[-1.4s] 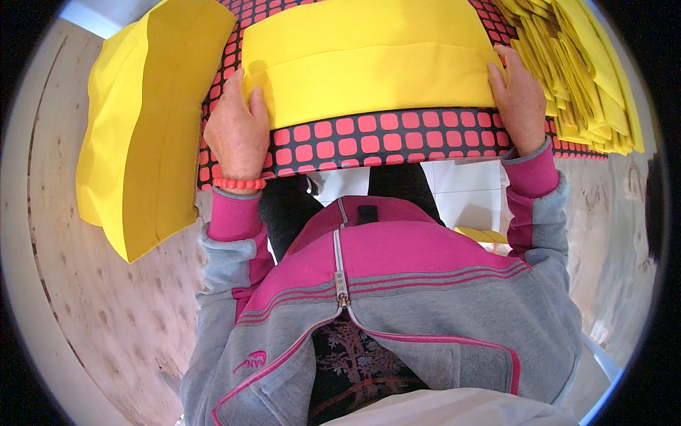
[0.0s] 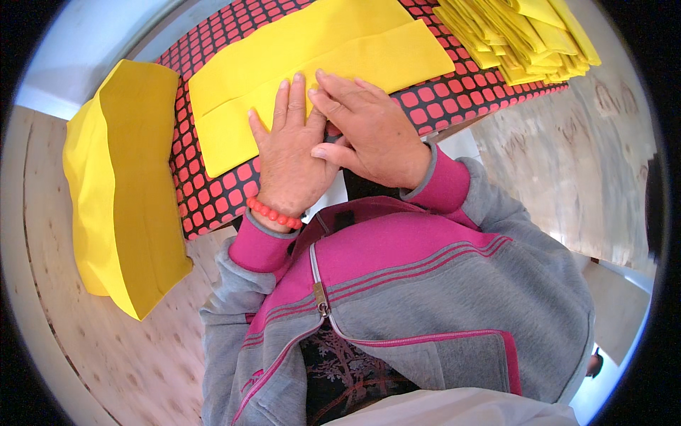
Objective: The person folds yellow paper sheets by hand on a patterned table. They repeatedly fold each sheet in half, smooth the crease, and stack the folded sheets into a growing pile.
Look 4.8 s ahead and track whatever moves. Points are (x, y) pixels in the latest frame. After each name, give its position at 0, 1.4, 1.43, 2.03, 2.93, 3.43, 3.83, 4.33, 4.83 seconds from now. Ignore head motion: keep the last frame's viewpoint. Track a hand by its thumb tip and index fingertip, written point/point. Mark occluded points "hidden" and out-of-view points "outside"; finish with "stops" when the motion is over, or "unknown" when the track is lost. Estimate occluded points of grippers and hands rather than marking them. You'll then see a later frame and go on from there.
yellow paper sheet: (314, 66) (304, 71) (304, 70) (291, 61) (282, 84) (293, 126) (325, 136) (341, 139) (332, 114)
left hand: (340, 137)/(321, 88) (274, 173)/(240, 137) (266, 175)/(233, 141) (295, 111)/(302, 89) (334, 105)/(359, 102) (283, 168)/(296, 142) (270, 181)/(286, 149) (273, 159)/(293, 130) (245, 81)/(243, 58)
right hand: (316, 152)/(318, 94) (428, 97)/(431, 63) (435, 94)/(440, 62) (406, 80)/(384, 47) (385, 136)/(359, 114) (400, 119)/(386, 76) (404, 110)/(389, 62) (393, 129)/(383, 96) (338, 165)/(336, 155)

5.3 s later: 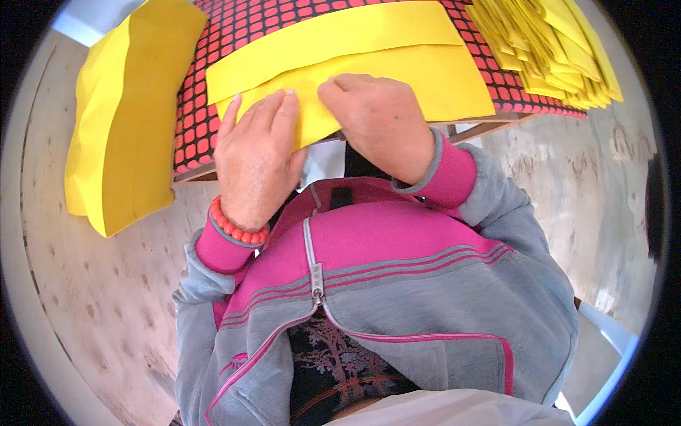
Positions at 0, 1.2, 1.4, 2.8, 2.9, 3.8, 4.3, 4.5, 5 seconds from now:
yellow paper sheet: (346, 66) (326, 57) (330, 51) (332, 64) (332, 60) (344, 48) stops
left hand: (297, 136)/(293, 94) (215, 103)/(215, 97) (213, 104)/(211, 103) (355, 92)/(342, 40) (357, 86)/(341, 35) (343, 84)/(345, 46) (343, 85)/(346, 45) (345, 86)/(346, 47) (351, 88)/(352, 48)
right hand: (334, 110)/(335, 102) (455, 45)/(456, 43) (451, 41)/(456, 41) (449, 39)/(455, 24) (447, 39)/(455, 24) (364, 98)/(362, 72) (416, 87)/(430, 67) (429, 90)/(442, 71) (435, 70)/(444, 53)

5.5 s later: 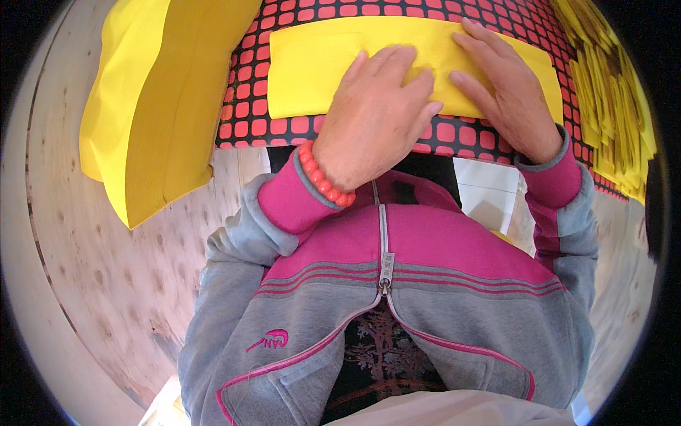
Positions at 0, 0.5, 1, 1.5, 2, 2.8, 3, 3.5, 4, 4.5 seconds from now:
yellow paper sheet: (417, 66) (415, 68) (427, 69) (441, 67) (440, 67) (421, 69) (430, 65) (440, 65) (437, 64) (424, 64)
left hand: (433, 108)/(429, 75) (367, 129)/(356, 88) (442, 100)/(449, 55) (437, 101)/(443, 53) (439, 103)/(446, 55) (400, 77)/(387, 23) (362, 66)/(340, 17) (387, 55)/(381, 10) (328, 66)/(309, 25) (337, 95)/(326, 46)
right hand: (463, 74)/(461, 35) (459, 88)/(461, 36) (454, 86)/(463, 35) (517, 141)/(538, 118) (521, 130)/(544, 131) (437, 64)/(438, 28) (495, 66)/(501, 36) (503, 58)/(510, 27) (538, 76)/(542, 54) (511, 77)/(512, 47)

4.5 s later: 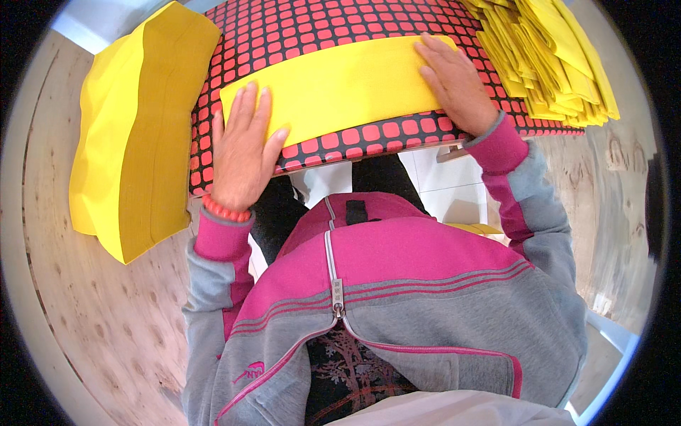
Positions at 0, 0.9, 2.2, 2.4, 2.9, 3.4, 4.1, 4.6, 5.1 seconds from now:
yellow paper sheet: (346, 85) (362, 136) (331, 28) (332, 49) (318, 78) (323, 74) (325, 80) (329, 59) (333, 80)
left hand: (281, 130)/(264, 92) (347, 149)/(364, 135) (305, 47)/(307, 31) (307, 50)/(321, 42) (273, 113)/(250, 92) (320, 149)/(320, 101) (305, 187)/(322, 133) (299, 147)/(317, 100) (334, 81)/(333, 44)
right hand: (425, 70)/(420, 44) (434, 128)/(432, 142) outside outside (392, 43)/(389, 50) (296, 77)/(273, 60) (315, 16)/(300, 4) outside (312, 21)/(297, 6)

